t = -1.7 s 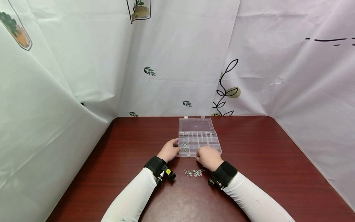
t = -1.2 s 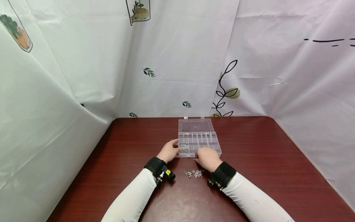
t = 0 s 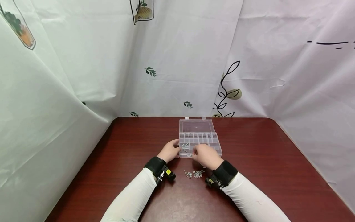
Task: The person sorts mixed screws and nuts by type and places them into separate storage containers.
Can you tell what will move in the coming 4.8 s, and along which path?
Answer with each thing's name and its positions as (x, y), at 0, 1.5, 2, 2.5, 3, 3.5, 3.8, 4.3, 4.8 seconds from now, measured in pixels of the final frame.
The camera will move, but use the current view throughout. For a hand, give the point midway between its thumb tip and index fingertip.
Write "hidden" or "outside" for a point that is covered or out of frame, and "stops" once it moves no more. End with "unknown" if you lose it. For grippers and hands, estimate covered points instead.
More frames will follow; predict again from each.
long silver screw: (191, 155) (183, 148) hidden hidden hidden hidden hidden hidden hidden
long silver screw: (185, 173) (185, 173) (185, 173) (185, 173) (185, 173) (184, 173) (184, 164) (183, 149) (183, 148)
right hand: (196, 158) (185, 152) (187, 168) (188, 176) (188, 177) (189, 175) (188, 163) (188, 152) (188, 152)

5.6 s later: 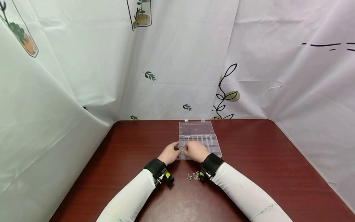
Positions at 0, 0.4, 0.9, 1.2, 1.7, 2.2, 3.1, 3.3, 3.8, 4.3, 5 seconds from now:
short silver screw: hidden hidden (203, 171) (203, 170) (203, 169) (202, 168) (195, 145) (195, 145) hidden hidden hidden
right hand: (187, 154) (189, 157) (201, 167) (207, 171) (208, 171) (206, 169) (197, 147) (197, 147) (197, 146) (199, 158) (199, 173)

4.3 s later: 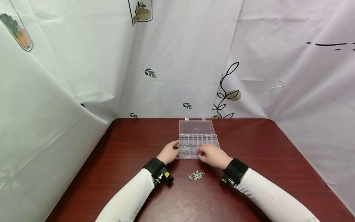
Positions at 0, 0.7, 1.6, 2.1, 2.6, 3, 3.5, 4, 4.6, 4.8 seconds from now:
short silver screw: (197, 171) (197, 171) (196, 170) (196, 170) (196, 168) (196, 151) (196, 145) (196, 145) hidden hidden
right hand: (200, 157) (199, 173) (200, 173) (200, 173) (198, 171) (198, 154) (197, 147) stops

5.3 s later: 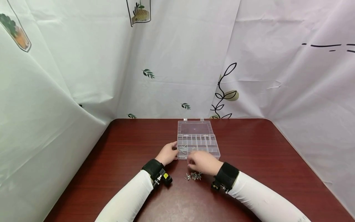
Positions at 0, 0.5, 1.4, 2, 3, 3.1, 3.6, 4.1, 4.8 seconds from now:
short silver screw: (189, 178) (189, 178) (188, 175) (190, 153) (192, 146) (192, 146) (192, 146) hidden hidden
right hand: (191, 167) (191, 179) (191, 176) (192, 156) (195, 147) (195, 147) (195, 147) (195, 151) (195, 179)

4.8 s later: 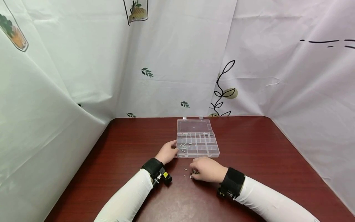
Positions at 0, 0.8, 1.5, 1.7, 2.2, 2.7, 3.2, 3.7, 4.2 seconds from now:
short silver screw: (191, 176) (190, 176) (190, 162) (191, 150) (192, 144) (192, 144) (192, 144) hidden hidden
right hand: (194, 177) (192, 180) (192, 163) (193, 152) (195, 144) (195, 144) (194, 144) (192, 145) (184, 157)

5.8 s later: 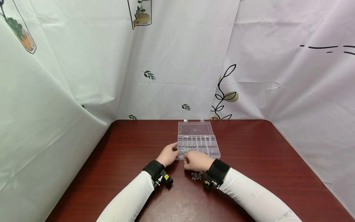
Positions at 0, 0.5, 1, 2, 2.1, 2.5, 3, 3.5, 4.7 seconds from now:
short silver screw: (185, 165) (193, 146) (194, 146) (194, 146) hidden hidden hidden hidden hidden
right hand: (188, 167) (196, 147) (197, 147) (197, 148) (196, 148) (192, 155) (196, 176) (197, 178) (196, 172)

